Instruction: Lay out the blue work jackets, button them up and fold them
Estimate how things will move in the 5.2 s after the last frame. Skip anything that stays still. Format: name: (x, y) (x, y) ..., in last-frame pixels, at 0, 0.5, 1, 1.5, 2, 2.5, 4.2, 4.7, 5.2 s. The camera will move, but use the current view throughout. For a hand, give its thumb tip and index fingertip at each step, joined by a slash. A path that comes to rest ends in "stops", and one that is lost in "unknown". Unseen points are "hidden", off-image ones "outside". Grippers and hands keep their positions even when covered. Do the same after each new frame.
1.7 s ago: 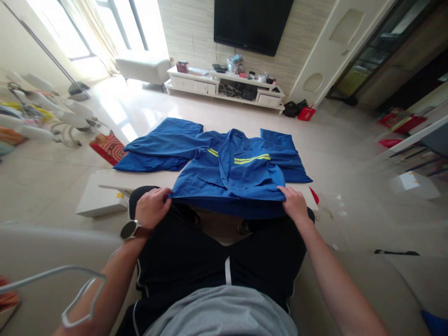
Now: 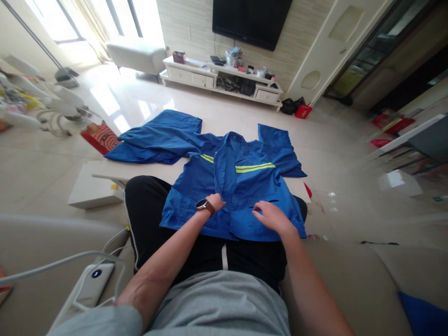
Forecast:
left hand: (226, 203)/(220, 206) (223, 203)/(220, 204) (223, 203)/(227, 201) (228, 213)/(229, 213) (232, 211)/(232, 211) (224, 221)/(222, 220) unknown
right hand: (254, 212)/(255, 213) (231, 213)/(231, 214) (234, 217)/(232, 210) (238, 212)/(234, 202) (237, 214)/(238, 211) (230, 235)/(224, 228) unknown

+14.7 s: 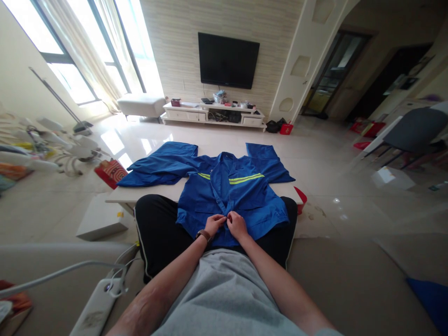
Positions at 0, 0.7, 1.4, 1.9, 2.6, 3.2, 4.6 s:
blue work jacket with yellow stripes: (226, 192) (224, 192) (225, 195) (225, 194) (229, 203) stops
left hand: (228, 217)/(225, 218) (228, 213)/(224, 210) (229, 215)/(229, 212) (186, 220)/(182, 221) (184, 238)/(189, 223) (225, 215)/(225, 213) (226, 207)/(224, 211)
right hand: (229, 219)/(227, 220) (230, 213)/(231, 213) (230, 211)/(233, 215) (271, 212)/(274, 212) (288, 222)/(287, 217) (238, 212)/(240, 214) (243, 207)/(242, 205)

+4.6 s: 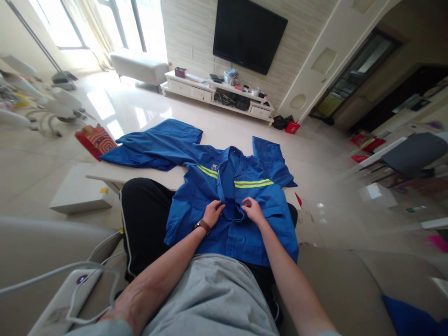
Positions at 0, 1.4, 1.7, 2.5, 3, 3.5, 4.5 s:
left hand: (225, 205)/(222, 209) (236, 203)/(234, 207) (232, 205)/(233, 206) (233, 208)/(235, 206) stops

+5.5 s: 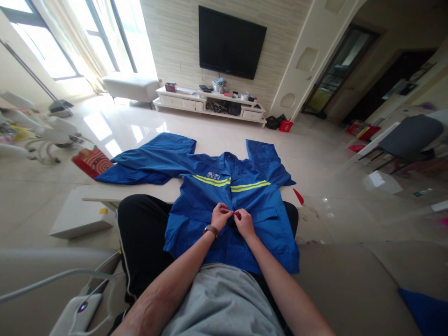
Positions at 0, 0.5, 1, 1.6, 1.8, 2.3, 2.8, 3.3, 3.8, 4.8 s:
left hand: (234, 212)/(227, 208) (235, 211)/(228, 209) (234, 210)/(226, 209) (234, 212)/(229, 209) (235, 212)/(230, 210) (230, 205)/(232, 201) (229, 208)/(230, 203) (226, 204)/(231, 204) (222, 202)/(225, 197) (225, 201)/(226, 201)
right hand: (235, 214)/(233, 217) (235, 214)/(234, 217) (236, 213)/(236, 216) (236, 212)/(235, 214) (236, 211)/(236, 213) (232, 203)/(233, 205) (234, 202)/(234, 197) (243, 207)/(239, 202) (237, 201)/(238, 200) (243, 195)/(242, 195)

